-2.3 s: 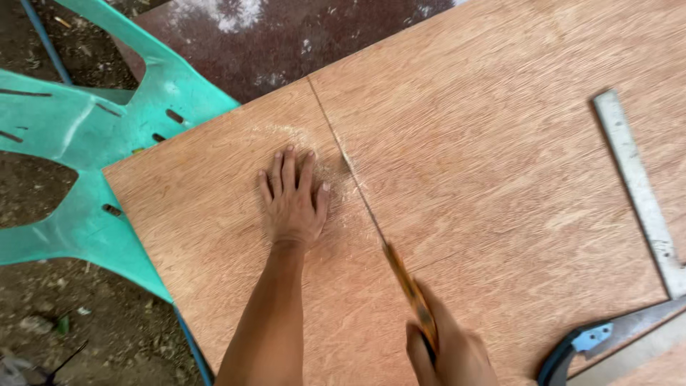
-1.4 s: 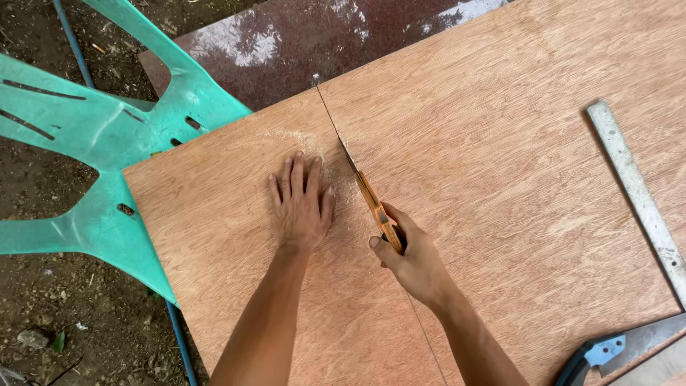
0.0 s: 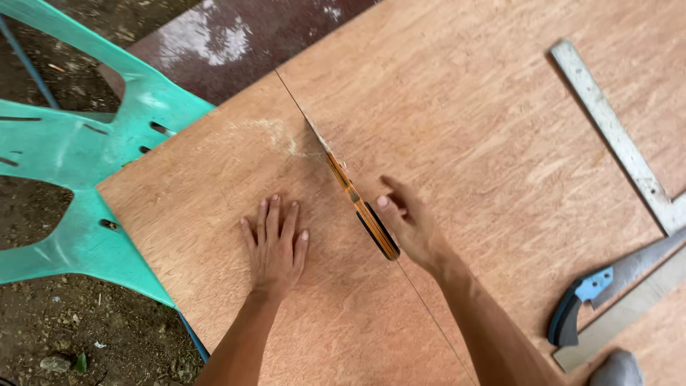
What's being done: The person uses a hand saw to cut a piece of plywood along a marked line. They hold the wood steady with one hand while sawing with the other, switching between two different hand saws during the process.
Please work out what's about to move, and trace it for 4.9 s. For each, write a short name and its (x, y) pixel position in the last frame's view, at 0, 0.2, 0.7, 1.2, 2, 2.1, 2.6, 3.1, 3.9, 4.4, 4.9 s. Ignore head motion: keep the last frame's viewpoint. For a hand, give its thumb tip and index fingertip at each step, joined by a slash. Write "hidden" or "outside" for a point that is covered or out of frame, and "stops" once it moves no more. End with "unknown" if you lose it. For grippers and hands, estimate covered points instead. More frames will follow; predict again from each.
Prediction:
orange-handled hand saw: (349, 189) (349, 189) (349, 189) (349, 189) (349, 189) (349, 189) (339, 178) (341, 170) (321, 152) (382, 228) (311, 127)
left hand: (301, 233)/(287, 203) (305, 234)/(292, 203) (300, 236)/(288, 205) (300, 239)/(286, 208) (296, 235)/(282, 203) (297, 235)/(284, 202) (311, 227)/(293, 197) (326, 220)/(304, 192) stops
right hand: (378, 201)/(386, 176) (410, 234)/(436, 188) (405, 272)/(444, 210) (404, 276)/(442, 216) (404, 271)/(433, 233) (405, 267)/(435, 231) (348, 224)/(361, 195) (357, 208)/(365, 186) (331, 164)/(331, 157) (407, 262)/(403, 233) (317, 145)/(324, 158)

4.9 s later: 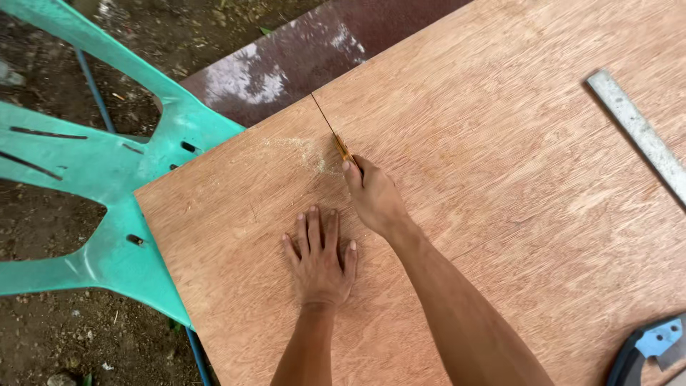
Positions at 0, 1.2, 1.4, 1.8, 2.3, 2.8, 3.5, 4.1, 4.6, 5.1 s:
orange-handled hand saw: (343, 150) (418, 271) (367, 196) (422, 271) (370, 194) (354, 163) (361, 176) (356, 168) (357, 167) (416, 267)
right hand: (347, 169)/(353, 184) (446, 323)/(447, 289) (373, 213)/(384, 193) (453, 332)/(452, 300) (377, 217)/(381, 191) (353, 175)/(354, 178) (371, 200)/(371, 187) (365, 193)/(368, 179) (363, 189)/(370, 175) (440, 312)/(443, 286)

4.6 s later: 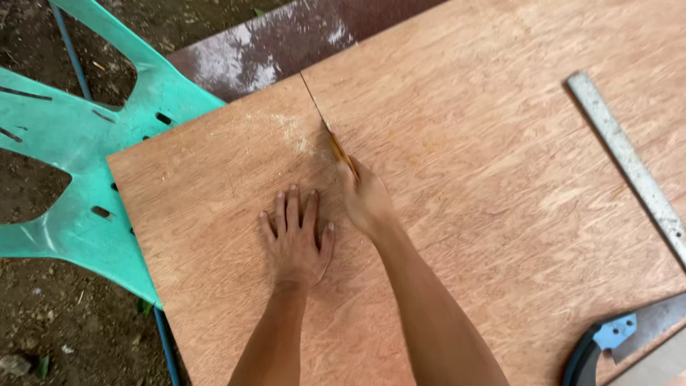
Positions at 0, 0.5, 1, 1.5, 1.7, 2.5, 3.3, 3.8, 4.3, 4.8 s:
orange-handled hand saw: (339, 150) (391, 252) (376, 228) (342, 161) (397, 261) (415, 267) (411, 289) (408, 284) (352, 173) (338, 150)
right hand: (344, 171)/(353, 159) (411, 296)/(416, 272) (396, 277)/(402, 251) (349, 180)/(355, 174) (396, 263)/(400, 238) (411, 272)/(420, 247) (418, 304)/(425, 276) (417, 315)/(423, 285) (359, 203)/(367, 189) (335, 165)/(341, 170)

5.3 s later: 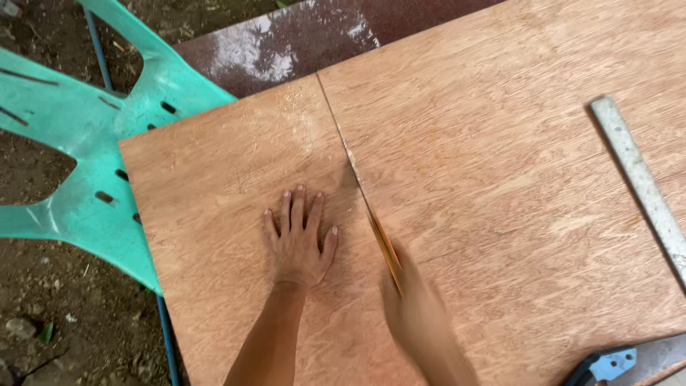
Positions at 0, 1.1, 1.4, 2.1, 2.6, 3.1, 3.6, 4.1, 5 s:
orange-handled hand saw: (375, 225) (405, 297) (355, 175) (353, 170) (365, 214) (413, 313) (378, 238) (360, 184) (400, 303)
right hand: (382, 269)/(397, 239) (415, 332)/(421, 305) (348, 191)/(362, 173) (349, 183)/(358, 165) (372, 246)/(379, 218) (409, 327)/(422, 298) (389, 297)/(402, 276) (357, 200)/(365, 181) (414, 344)/(418, 323)

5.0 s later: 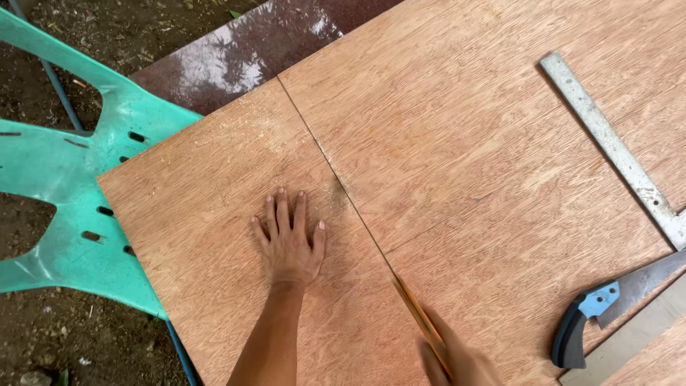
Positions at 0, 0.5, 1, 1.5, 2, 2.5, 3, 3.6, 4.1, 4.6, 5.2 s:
orange-handled hand saw: (397, 281) (345, 193) (333, 176) (356, 211) (385, 263) (383, 262) (392, 252) (392, 266) (340, 185) (347, 188) (340, 182)
right hand: (415, 316)/(417, 297) (353, 219)/(359, 193) (339, 203)/(347, 177) (355, 239)/(369, 209) (415, 336)/(414, 290) (401, 311)/(410, 280) (420, 317)/(423, 276) (415, 321)/(414, 282) (349, 215)/(355, 193) (358, 218)/(366, 194) (350, 214)/(356, 187)

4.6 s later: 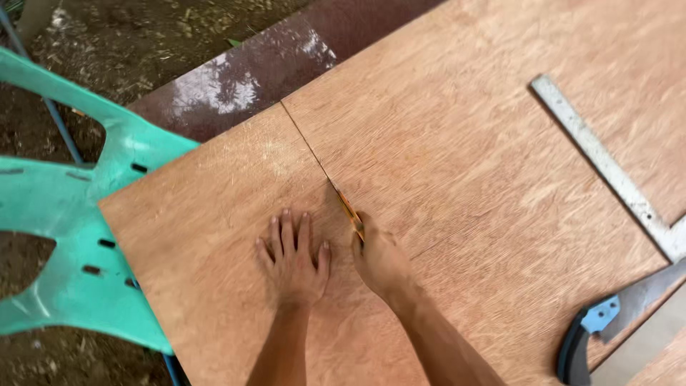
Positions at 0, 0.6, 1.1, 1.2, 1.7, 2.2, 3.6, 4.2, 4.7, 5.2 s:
orange-handled hand saw: (347, 208) (340, 203) (340, 200) (343, 204) (333, 193) (391, 272) (412, 312) (399, 289) (341, 212) (338, 205)
right hand: (359, 238)/(366, 214) (351, 234)/(357, 207) (330, 220)/(345, 200) (328, 223)/(345, 203) (331, 215)/(344, 187) (413, 327)/(414, 283) (432, 362)/(437, 320) (414, 337)/(416, 293) (358, 245)/(358, 218) (351, 232)/(353, 211)

